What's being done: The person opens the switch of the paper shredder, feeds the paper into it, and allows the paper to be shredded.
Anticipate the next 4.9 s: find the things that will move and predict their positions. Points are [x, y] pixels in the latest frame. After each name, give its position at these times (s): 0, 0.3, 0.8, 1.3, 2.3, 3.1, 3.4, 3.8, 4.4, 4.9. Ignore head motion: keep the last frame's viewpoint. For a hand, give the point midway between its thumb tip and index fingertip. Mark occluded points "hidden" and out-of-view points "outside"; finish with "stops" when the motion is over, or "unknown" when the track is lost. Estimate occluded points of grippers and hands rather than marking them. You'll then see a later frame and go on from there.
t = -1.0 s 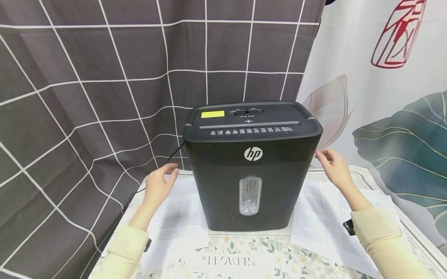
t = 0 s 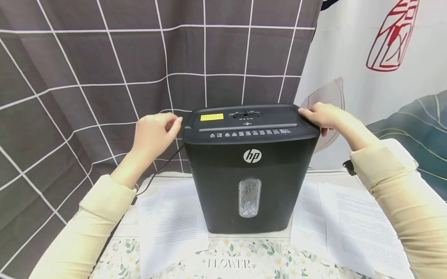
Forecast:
left hand: [180, 120] [210, 108] [245, 102] [255, 104] [248, 111] [240, 106] [241, 106] [241, 107] [242, 108] [241, 111]

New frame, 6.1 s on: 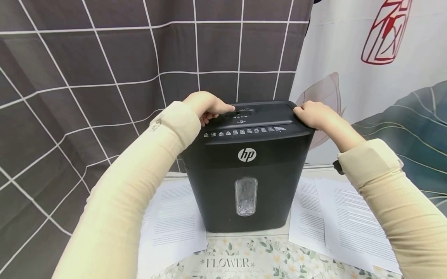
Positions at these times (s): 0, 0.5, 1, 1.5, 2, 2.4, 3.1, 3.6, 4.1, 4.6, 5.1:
printed paper sheet: [176, 221] [176, 221] [176, 221] [176, 221] [176, 221] [176, 221] [176, 221] [176, 221] [176, 221] [176, 221] [167, 228]
left hand: [229, 111] [223, 114] [206, 106] [179, 105] [167, 129] [171, 168] [179, 213] [169, 227] [162, 231] [155, 221] [154, 222]
right hand: [303, 111] [302, 112] [301, 113] [307, 112] [314, 119] [318, 140] [307, 180] [256, 220] [201, 245] [178, 229] [185, 217]

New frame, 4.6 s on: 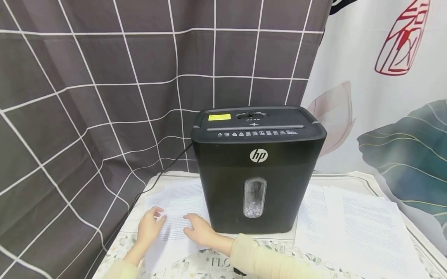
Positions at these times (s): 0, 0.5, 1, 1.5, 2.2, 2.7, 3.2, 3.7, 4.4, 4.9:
printed paper sheet: [179, 219] [178, 222] [179, 221] [180, 221] [178, 221] [176, 221] [172, 224] [167, 228] [175, 233] [192, 217]
left hand: [165, 216] [163, 218] [163, 227] [159, 226] [156, 230] [157, 230] [151, 234] [144, 240] [155, 254] unknown
right hand: [187, 225] [193, 215] [195, 213] [194, 214] [197, 213] [198, 208] [194, 210] [184, 213] [194, 230] [223, 218]

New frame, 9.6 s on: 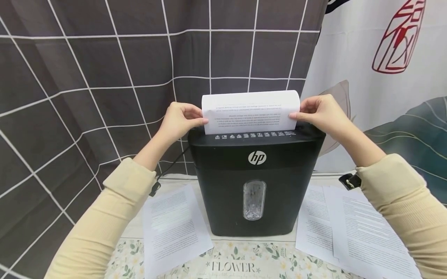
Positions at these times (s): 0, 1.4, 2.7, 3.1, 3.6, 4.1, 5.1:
printed paper sheet: [251, 111] [250, 110] [244, 91] [245, 92] [246, 101] [247, 108] [246, 123]
left hand: [208, 118] [208, 116] [210, 110] [211, 107] [214, 109] stops
right hand: [298, 116] [295, 110] [289, 104] [289, 106] [288, 107] [290, 108] [285, 111]

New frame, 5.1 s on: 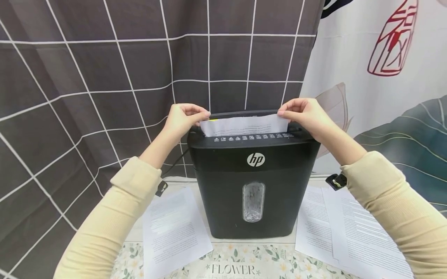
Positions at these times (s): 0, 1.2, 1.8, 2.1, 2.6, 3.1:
left hand: [211, 115] [201, 116] [183, 142] [178, 164] [178, 196] [173, 218]
right hand: [282, 113] [286, 111] [296, 126] [298, 145] [280, 187] [230, 232]

